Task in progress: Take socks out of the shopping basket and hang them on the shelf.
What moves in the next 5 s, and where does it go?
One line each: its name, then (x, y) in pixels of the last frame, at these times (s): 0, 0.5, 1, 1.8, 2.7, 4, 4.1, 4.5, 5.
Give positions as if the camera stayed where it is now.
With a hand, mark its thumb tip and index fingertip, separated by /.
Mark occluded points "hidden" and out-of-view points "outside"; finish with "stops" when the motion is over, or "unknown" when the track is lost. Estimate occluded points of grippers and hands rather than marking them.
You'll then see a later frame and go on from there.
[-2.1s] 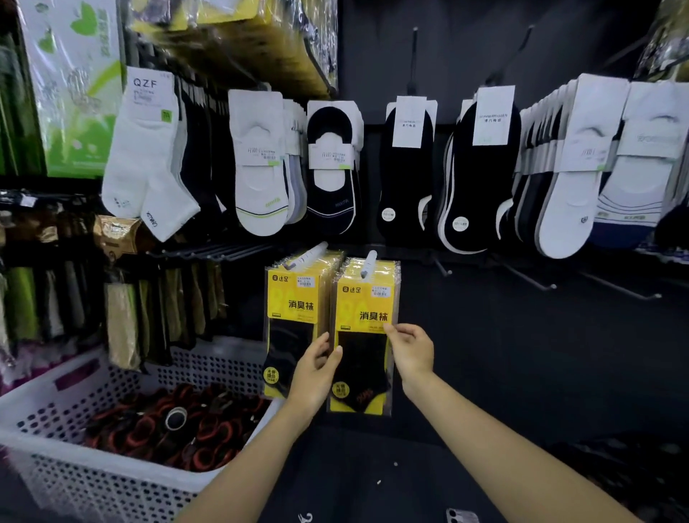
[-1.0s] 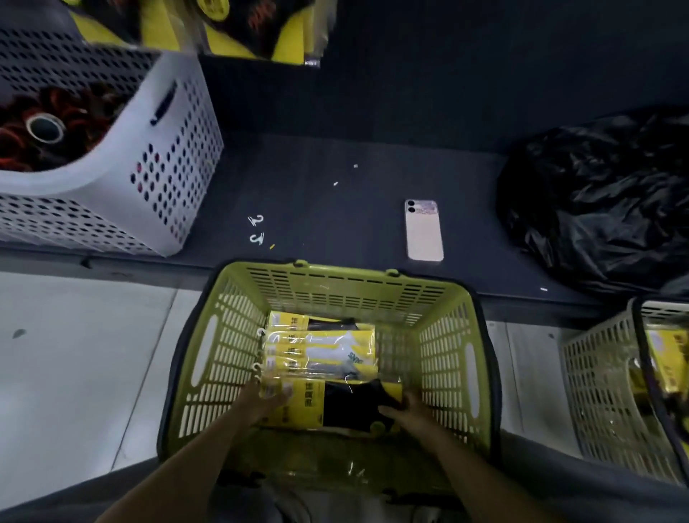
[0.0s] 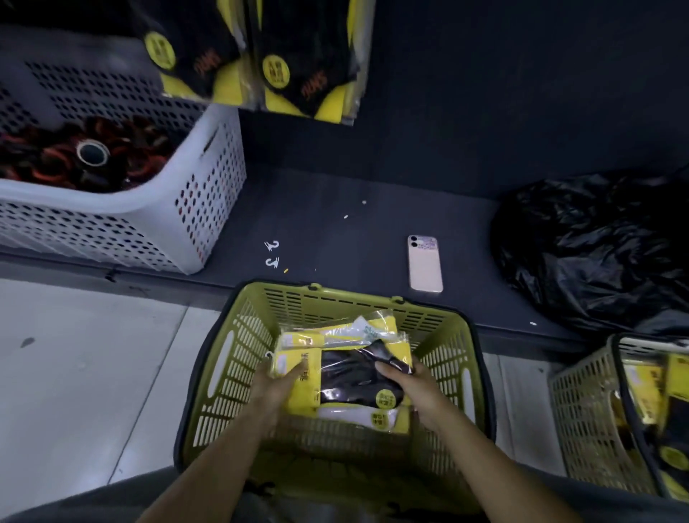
yellow pack of black socks: (342, 377) (350, 349) (380, 281) (332, 36) outside hidden hidden hidden hidden
yellow pack of white socks with green logo: (355, 416) (342, 411) (294, 343) outside outside outside outside outside outside
yellow pack of black socks with red logo: hidden hidden hidden hidden hidden outside outside outside (195, 15)
left hand: (307, 364)/(274, 364) (312, 327)/(322, 312) (368, 174)/(331, 139) outside outside outside outside outside outside
right hand: (374, 370)/(379, 356) (401, 372)/(389, 352) (410, 175)/(389, 145) outside outside outside outside outside outside

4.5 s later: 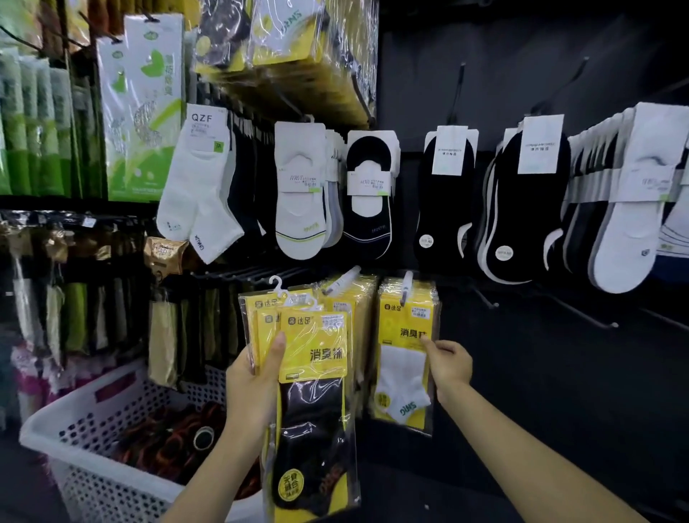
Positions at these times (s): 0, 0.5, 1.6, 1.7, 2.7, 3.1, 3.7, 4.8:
yellow pack of white socks with green logo: (404, 364) (420, 328) hidden hidden hidden hidden hidden hidden
yellow pack of black socks with red logo: (313, 415) (361, 440) (401, 381) (399, 374) (409, 328) hidden hidden hidden
yellow pack of gray socks with dark logo: hidden hidden (298, 421) (300, 424) (391, 460) (415, 409) (403, 374) hidden
yellow pack of white socks with green logo: hidden hidden hidden hidden (337, 424) (306, 413) (312, 420) (408, 408)
left hand: (283, 334)/(287, 334) (333, 347)/(336, 342) (273, 346)/(286, 360) (276, 349)/(289, 352) (321, 363)/(340, 375) (276, 354)/(279, 381) (286, 361)/(288, 384) (375, 363)/(374, 351)
right hand: (423, 337)/(431, 344) (374, 356)/(378, 347) (419, 327)/(419, 329) (419, 327)/(429, 335) (419, 376)/(414, 377) (440, 338)/(435, 346) (424, 318)/(425, 322) (429, 339)/(424, 340)

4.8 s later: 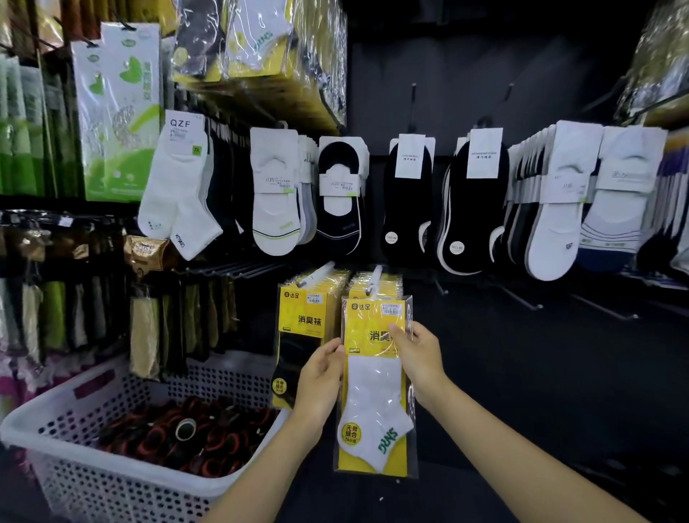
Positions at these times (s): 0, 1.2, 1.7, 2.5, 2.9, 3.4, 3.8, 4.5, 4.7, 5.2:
yellow pack of white socks with green logo: (375, 386) (367, 352) (367, 352) (367, 352) (367, 352) (367, 352) (367, 352) hidden hidden hidden
yellow pack of plain white socks: hidden hidden outside outside outside (366, 480) (374, 434) (384, 392) (378, 376) (371, 360)
yellow pack of black socks with red logo: hidden hidden outside outside outside (398, 440) (363, 421) (302, 390) (289, 379) (304, 387)
left hand: (342, 345)/(342, 335) (347, 384)/(336, 375) outside outside outside (361, 479)/(362, 463) (370, 412)/(352, 390) (286, 346)/(280, 381) (273, 337)/(278, 355) (296, 346)/(302, 360)
right hand: (390, 323)/(386, 325) (399, 374)/(410, 364) outside outside outside (438, 481)/(426, 477) (420, 411)/(423, 386) (403, 348)/(400, 350) (390, 336)/(389, 338) (401, 353)/(404, 360)

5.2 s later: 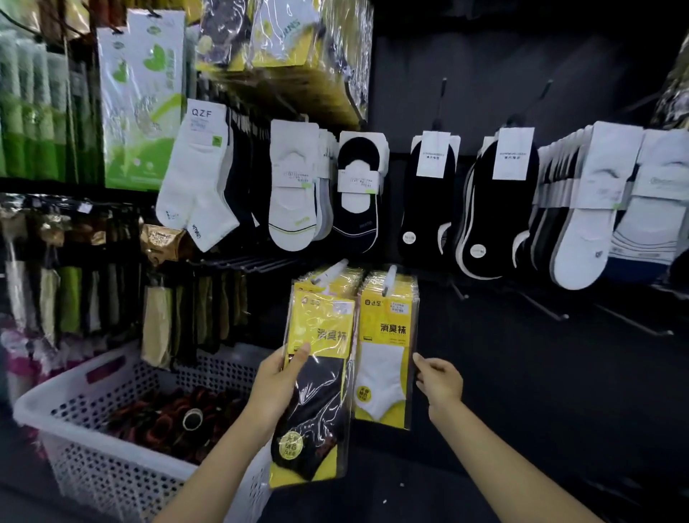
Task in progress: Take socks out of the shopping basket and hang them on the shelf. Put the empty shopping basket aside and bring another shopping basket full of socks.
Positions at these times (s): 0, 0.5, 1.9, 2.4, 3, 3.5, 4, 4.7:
yellow pack of black socks with red logo: (314, 386) (385, 388) (381, 354) stops
left hand: (309, 344)/(315, 359) (372, 352)/(365, 339) outside outside outside outside outside outside
right hand: (414, 356)/(417, 363) (408, 342)/(403, 339) outside outside outside outside outside outside

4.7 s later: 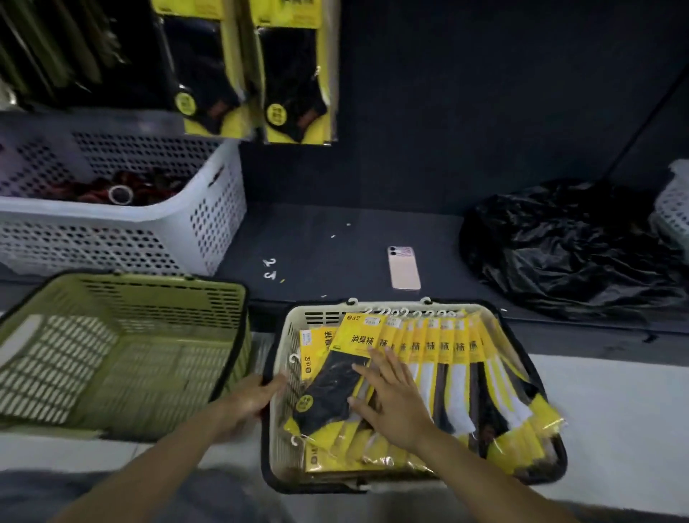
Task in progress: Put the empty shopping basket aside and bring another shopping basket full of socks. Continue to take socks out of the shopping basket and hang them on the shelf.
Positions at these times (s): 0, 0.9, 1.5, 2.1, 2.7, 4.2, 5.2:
yellow pack of plain black socks: (336, 380) (334, 362) (369, 355) (393, 157) (386, 65) hidden hidden
yellow pack of black socks with olive logo: hidden hidden hidden hidden hidden (290, 47) (315, 65)
left hand: (286, 370)/(286, 391) (331, 338)/(318, 329) (364, 338)/(355, 314) (350, 117)/(363, 153) outside/(224, 21) outside outside/(287, 56)
right hand: (349, 395)/(352, 359) (359, 343)/(359, 328) (373, 326)/(380, 300) (406, 120)/(397, 117) outside outside outside/(348, 14)

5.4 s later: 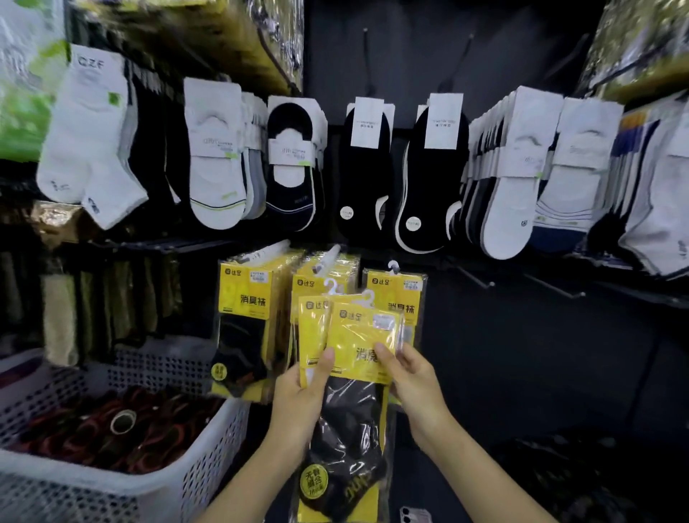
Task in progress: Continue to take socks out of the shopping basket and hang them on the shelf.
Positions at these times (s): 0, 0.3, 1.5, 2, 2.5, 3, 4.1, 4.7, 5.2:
yellow pack of black socks with olive logo: (350, 412) (406, 392) hidden hidden hidden hidden hidden hidden hidden
yellow pack of white socks with green logo: hidden (328, 375) (375, 390) (401, 374) (389, 347) (390, 326) stops
yellow pack of white socks with green logo: hidden hidden hidden hidden hidden hidden outside outside (419, 450)
left hand: (333, 348)/(332, 386) (303, 324)/(291, 365) (359, 327)/(375, 349) (371, 329)/(367, 323) (369, 343)/(358, 331) outside outside outside (331, 395)/(341, 425)
right hand: (376, 344)/(369, 344) (427, 330)/(419, 327) (397, 322)/(390, 335) (418, 319)/(415, 329) (410, 330)/(409, 337) outside outside outside (443, 408)/(433, 401)

